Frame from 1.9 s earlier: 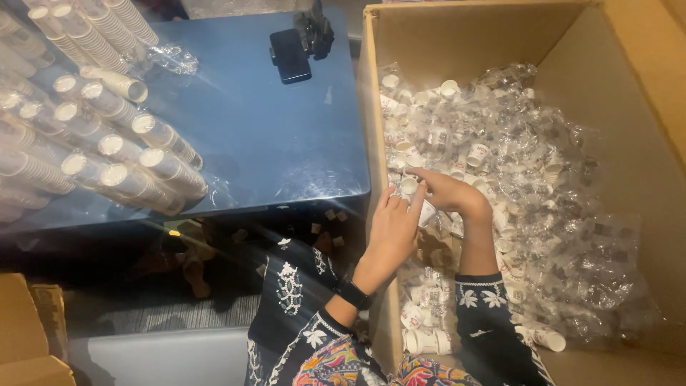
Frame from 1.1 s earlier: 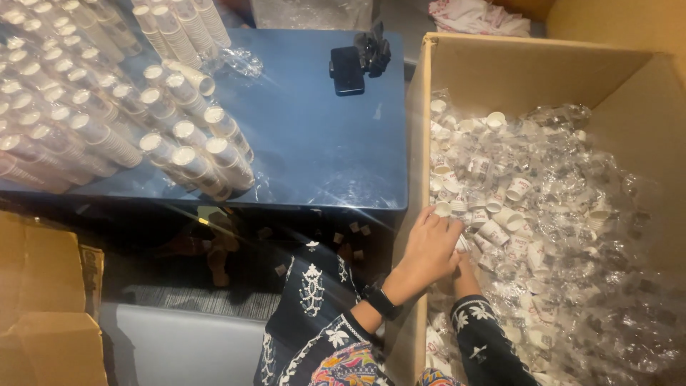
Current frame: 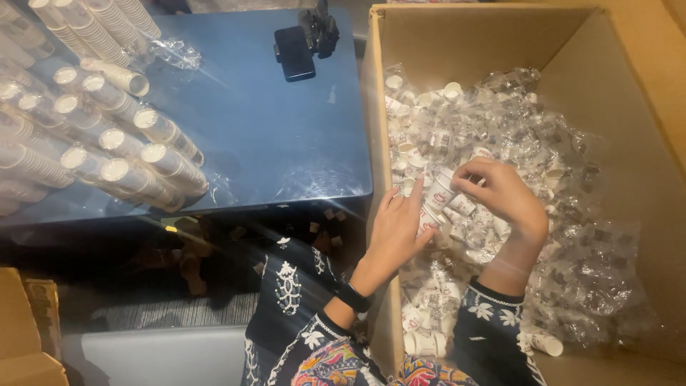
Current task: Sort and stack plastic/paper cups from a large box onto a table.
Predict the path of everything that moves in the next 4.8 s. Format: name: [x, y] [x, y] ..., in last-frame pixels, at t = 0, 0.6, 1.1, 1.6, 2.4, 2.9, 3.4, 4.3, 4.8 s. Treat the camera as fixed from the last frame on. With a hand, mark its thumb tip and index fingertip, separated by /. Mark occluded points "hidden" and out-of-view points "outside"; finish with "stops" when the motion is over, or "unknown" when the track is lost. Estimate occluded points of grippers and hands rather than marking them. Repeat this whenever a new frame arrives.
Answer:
white paper cup with red print: [442, 190] [436, 210] hidden hidden hidden hidden hidden hidden hidden
white paper cup with red print: hidden hidden hidden hidden hidden hidden [466, 135] [430, 189] hidden
left hand: [435, 232]/[420, 177] [432, 227]/[431, 193] [435, 228]/[438, 189] [441, 219]/[403, 165] [443, 228]/[438, 188] [439, 228]/[437, 184] [437, 229]/[436, 185] [438, 224]/[420, 176] [440, 227]/[432, 191]
right hand: [457, 184]/[456, 182] [437, 200]/[435, 201] [432, 181]/[430, 176] [457, 169]/[447, 149] [421, 181]/[418, 180] [416, 182]/[418, 173] [491, 141]/[474, 145] [446, 200]/[440, 200] [443, 192]/[461, 172]

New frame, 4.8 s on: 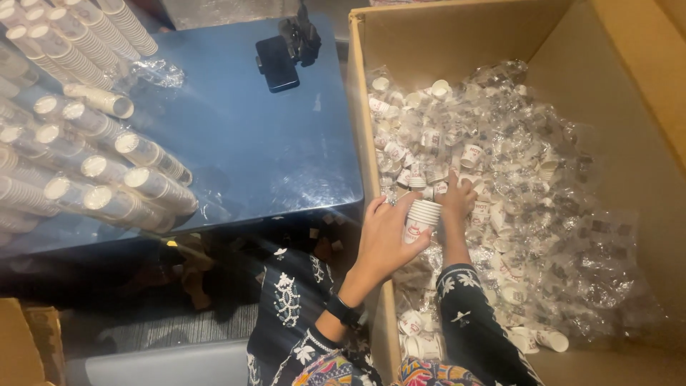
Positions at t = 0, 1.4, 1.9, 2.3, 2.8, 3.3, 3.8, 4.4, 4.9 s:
stack of nested white paper cups: [420, 220] [422, 216] [416, 214] [416, 222] [425, 224] [425, 225] [426, 227] [411, 226] [402, 204]
white paper cup with red print: hidden [458, 176] [465, 147] [430, 210] hidden hidden hidden hidden hidden
left hand: [428, 234]/[418, 197] [428, 232]/[414, 198] [426, 230]/[408, 196] [426, 236]/[411, 186] [430, 238]/[429, 198] [430, 239]/[428, 198] [430, 240]/[428, 200] [425, 238]/[391, 179] [427, 207]/[406, 178]
right hand: [437, 193]/[453, 172] [464, 188]/[467, 163] [443, 176]/[454, 162] [435, 221]/[438, 218] [417, 230]/[412, 218] [423, 214]/[419, 206] [446, 177]/[441, 172] [404, 192]/[401, 172] [439, 173]/[423, 167]

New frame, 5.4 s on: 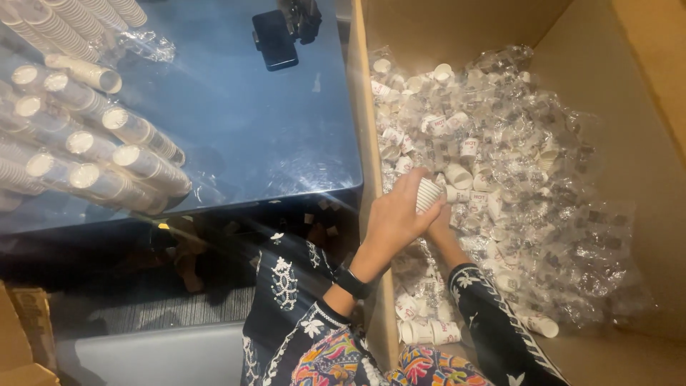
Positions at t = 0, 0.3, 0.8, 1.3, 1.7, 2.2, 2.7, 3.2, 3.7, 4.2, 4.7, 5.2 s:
stack of nested white paper cups: [427, 196] [426, 195] [425, 195] [418, 190] [409, 185] [411, 184] [412, 187] [409, 190] stops
white paper cup with red print: hidden hidden hidden [434, 155] [411, 163] hidden hidden hidden hidden hidden hidden hidden
left hand: [444, 198]/[426, 170] [442, 201]/[426, 169] [443, 202]/[426, 171] [438, 195]/[410, 154] [425, 192]/[393, 158] [429, 191]/[399, 162] [429, 195]/[401, 154] [423, 203]/[404, 156] [423, 199]/[404, 158] [419, 207]/[406, 161] [419, 207]/[403, 163] [429, 205]/[406, 161]
right hand: [409, 206]/[417, 189] [413, 205]/[419, 191] [429, 175]/[430, 171] [428, 153]/[424, 146] [407, 164]/[405, 158] [408, 170]/[406, 164] [404, 178]/[412, 174] [405, 185]/[415, 187] [410, 197]/[412, 175] [410, 197]/[414, 178] [413, 198]/[414, 179] [412, 195]/[409, 174]

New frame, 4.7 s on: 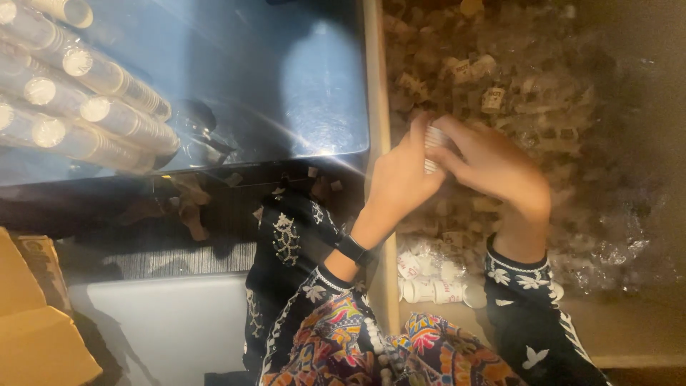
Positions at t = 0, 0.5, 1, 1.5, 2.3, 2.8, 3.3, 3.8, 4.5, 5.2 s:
left hand: [439, 164]/[424, 112] [451, 163]/[428, 111] [453, 163]/[430, 111] [454, 162]/[430, 111] [459, 156]/[429, 115] [459, 158]/[433, 118] stops
right hand: [434, 154]/[436, 132] [433, 152]/[431, 126] [435, 155]/[438, 131] [440, 152]/[437, 125] [458, 128]/[455, 123] [457, 139]/[455, 133] [457, 142]/[457, 137] [456, 142]/[457, 136] [374, 382]/[322, 350] [375, 318]/[347, 301]

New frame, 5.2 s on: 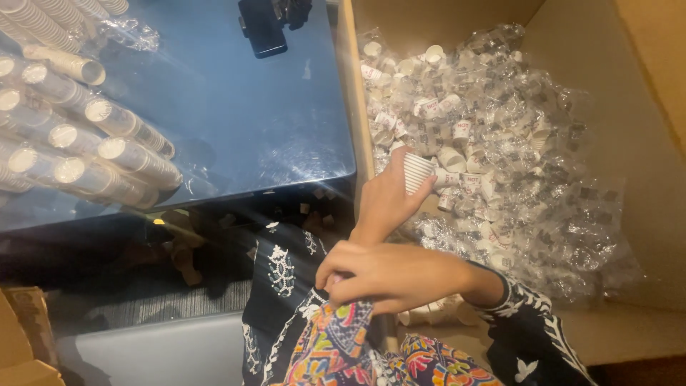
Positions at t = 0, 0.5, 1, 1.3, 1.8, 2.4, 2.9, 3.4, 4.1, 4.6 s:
right hand: [366, 323]/[339, 308] [455, 246]/[433, 240] [401, 312]/[381, 295] [344, 366]/[327, 349] [338, 385]/[317, 376] [445, 176]/[426, 182] [395, 171]/[389, 162] [405, 162]/[401, 152] [411, 167]/[412, 159] [420, 165]/[425, 158]

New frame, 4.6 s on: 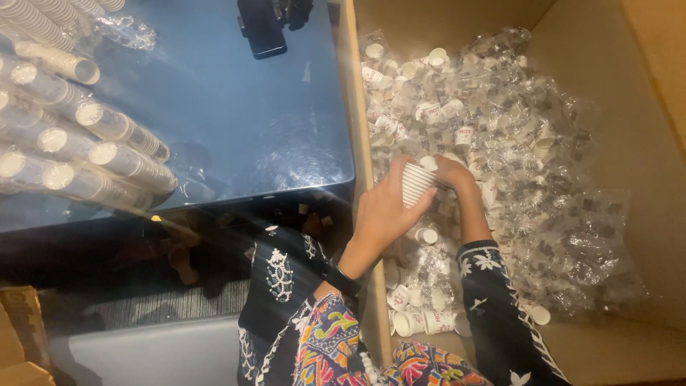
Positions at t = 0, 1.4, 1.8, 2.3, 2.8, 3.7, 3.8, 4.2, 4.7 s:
white paper cup with red print: [429, 165] [446, 148] [429, 169] [512, 154] [495, 110] hidden hidden hidden hidden
right hand: [421, 170]/[426, 163] [444, 128]/[455, 123] [410, 165]/[411, 149] [491, 157]/[491, 131] [485, 125]/[496, 95] [448, 151]/[452, 145] [442, 166]/[456, 150] [449, 167]/[449, 168] [432, 162]/[436, 146]

